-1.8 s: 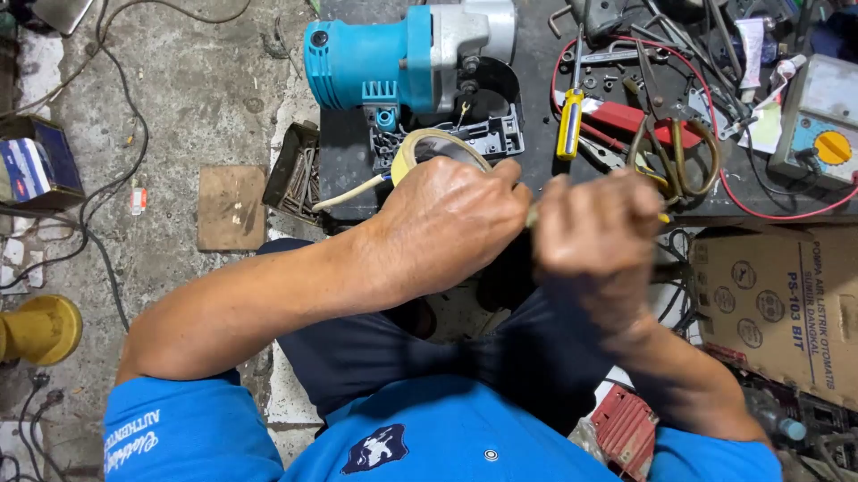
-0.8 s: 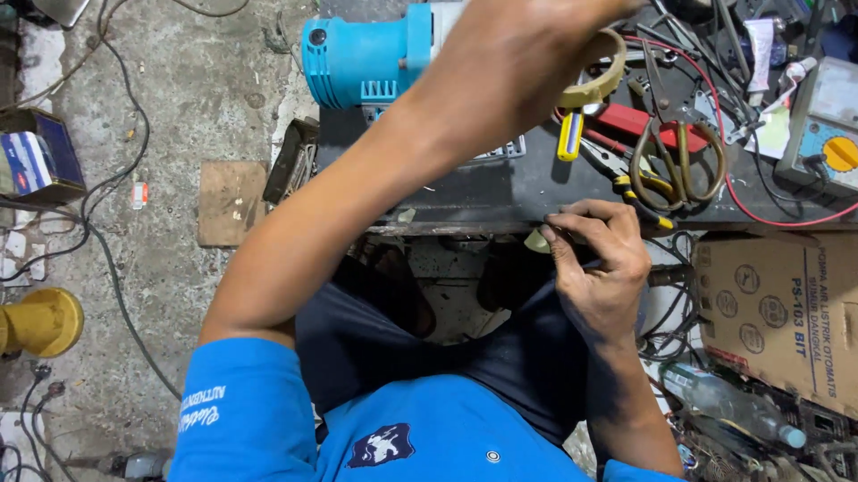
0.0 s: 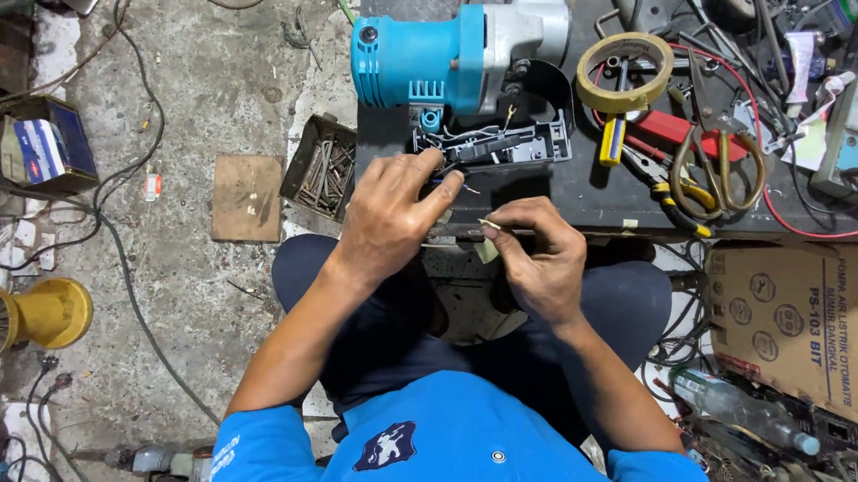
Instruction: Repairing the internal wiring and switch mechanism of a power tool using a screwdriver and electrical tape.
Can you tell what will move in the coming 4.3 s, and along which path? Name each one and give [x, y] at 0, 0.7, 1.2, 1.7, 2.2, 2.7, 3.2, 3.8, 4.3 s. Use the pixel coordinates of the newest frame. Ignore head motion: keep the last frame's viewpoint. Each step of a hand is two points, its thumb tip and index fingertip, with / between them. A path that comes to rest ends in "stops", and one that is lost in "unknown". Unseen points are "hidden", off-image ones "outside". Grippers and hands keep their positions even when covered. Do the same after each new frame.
strip of masking tape: [488, 244] [468, 226] [465, 220] [463, 217] [460, 210] [461, 214] [466, 192] stops
right hand: [482, 223]/[491, 216] [466, 201]/[481, 179] [465, 193]/[477, 181] [467, 191]/[478, 184] [470, 196]/[482, 183] [472, 196]/[465, 192] [471, 191]/[467, 190] [470, 202]/[482, 196] [480, 182]/[485, 209]

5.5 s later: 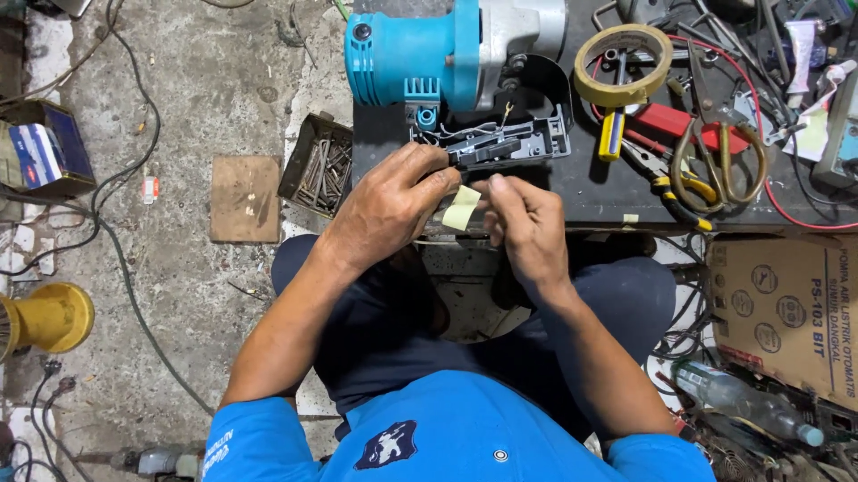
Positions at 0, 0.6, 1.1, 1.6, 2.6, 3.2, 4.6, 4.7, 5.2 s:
strip of masking tape: [461, 209] [459, 214] [464, 209] [459, 218] [462, 199] [468, 193] [460, 206] [458, 209] [465, 205]
left hand: [456, 182]/[462, 173] [455, 182]/[460, 179] [457, 182]/[461, 180] [454, 184]/[459, 184] [457, 189]/[459, 187] [459, 184]/[457, 180] [457, 184]/[450, 187] [460, 185]/[458, 187] [462, 187]/[460, 189]
right hand: [497, 181]/[472, 191] [452, 226]/[457, 202] [499, 193]/[477, 193] [464, 195]/[464, 188] [476, 190]/[472, 196] [482, 210]/[467, 222] [473, 216]/[462, 218] [477, 212]/[458, 218] [508, 188]/[486, 191]

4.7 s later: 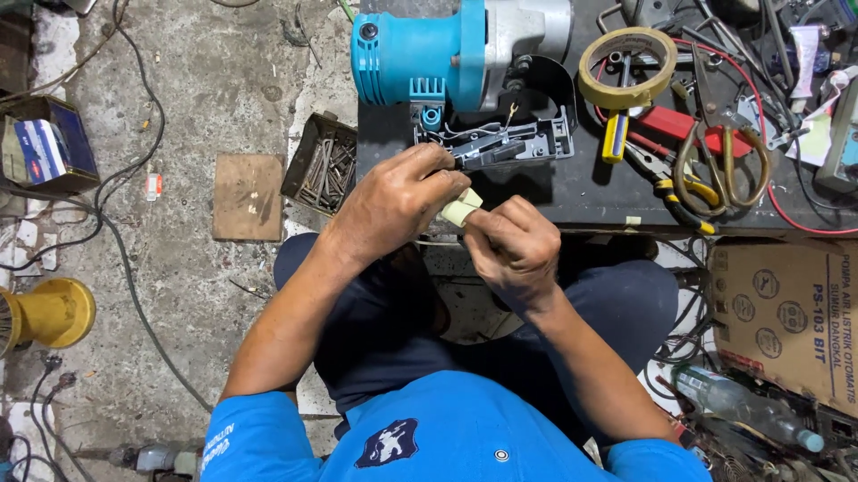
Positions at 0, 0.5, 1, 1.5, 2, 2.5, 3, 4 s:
strip of masking tape: [461, 208] [468, 204] [464, 210] [471, 204] [469, 201] [470, 196] [474, 193] [472, 209]
right hand: [480, 211]/[462, 217] [511, 188]/[490, 191] [475, 194]/[470, 203] [472, 197]/[469, 193] [482, 194]/[479, 198] [479, 195]/[475, 189] [485, 185]/[463, 210] [482, 200]/[480, 215]

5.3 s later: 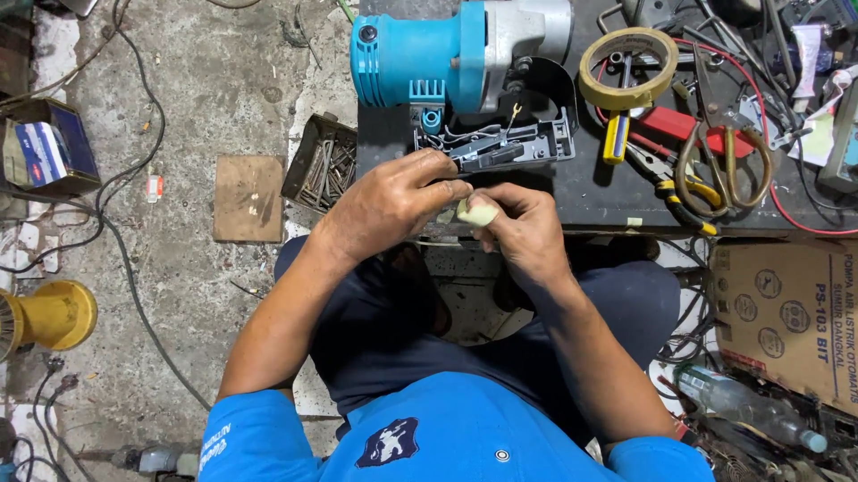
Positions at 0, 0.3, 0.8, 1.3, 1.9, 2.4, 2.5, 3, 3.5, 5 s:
right hand: [473, 199]/[468, 200] [468, 201]/[469, 192] [482, 194]/[477, 198] [478, 195]/[479, 200] [492, 185]/[475, 217] [474, 208]/[473, 212] [479, 206]/[473, 209] [488, 202]/[478, 203] [494, 209]/[473, 197] [477, 195]/[477, 189]

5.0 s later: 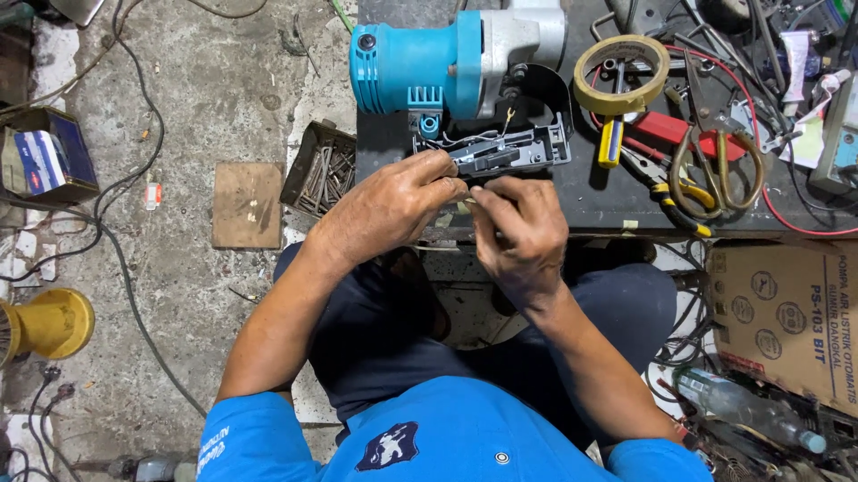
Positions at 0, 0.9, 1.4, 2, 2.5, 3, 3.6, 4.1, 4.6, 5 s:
right hand: [473, 198]/[473, 192] [481, 192]/[469, 213] [472, 210]/[473, 217] [484, 208]/[472, 208] [475, 210]/[462, 210] [486, 190]/[470, 202] [473, 202]/[468, 196] [477, 201]/[476, 201] [500, 195]/[475, 220] [474, 205]/[478, 213]

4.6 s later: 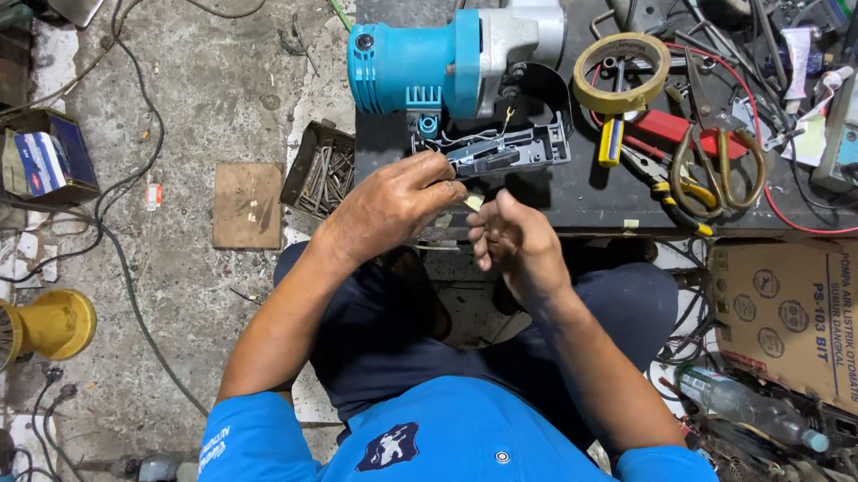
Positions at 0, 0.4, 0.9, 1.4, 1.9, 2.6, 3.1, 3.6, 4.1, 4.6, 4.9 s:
right hand: [498, 197]/[474, 222] [472, 207]/[477, 215] [477, 211]/[472, 214] [482, 208]/[465, 210] [500, 197]/[477, 190] [473, 195]/[469, 190] [468, 207]/[462, 209] [478, 205]/[460, 199] [468, 197]/[463, 208] [469, 203]/[470, 195] [473, 192]/[474, 195]

